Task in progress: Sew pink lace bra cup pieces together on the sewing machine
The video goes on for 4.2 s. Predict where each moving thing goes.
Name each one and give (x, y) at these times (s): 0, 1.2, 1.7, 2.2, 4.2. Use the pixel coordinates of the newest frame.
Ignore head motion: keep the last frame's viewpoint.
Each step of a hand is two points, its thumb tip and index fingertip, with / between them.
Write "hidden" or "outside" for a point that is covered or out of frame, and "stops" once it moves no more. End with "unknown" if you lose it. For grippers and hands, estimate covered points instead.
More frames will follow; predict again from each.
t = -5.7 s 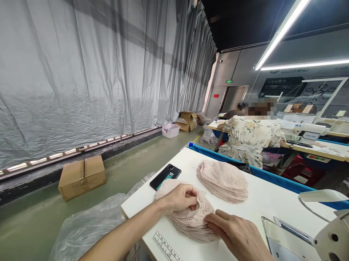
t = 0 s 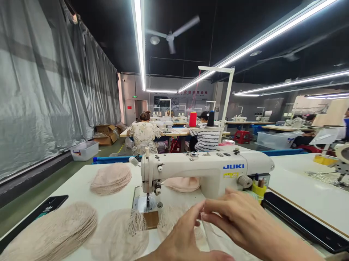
sheer pink mesh piece: (219, 238) outside outside (184, 230) (196, 196)
left hand: (223, 251)/(209, 213) outside outside/(160, 259) (175, 214)/(174, 224) (185, 196)/(188, 193)
right hand: (207, 207)/(212, 219) outside unknown

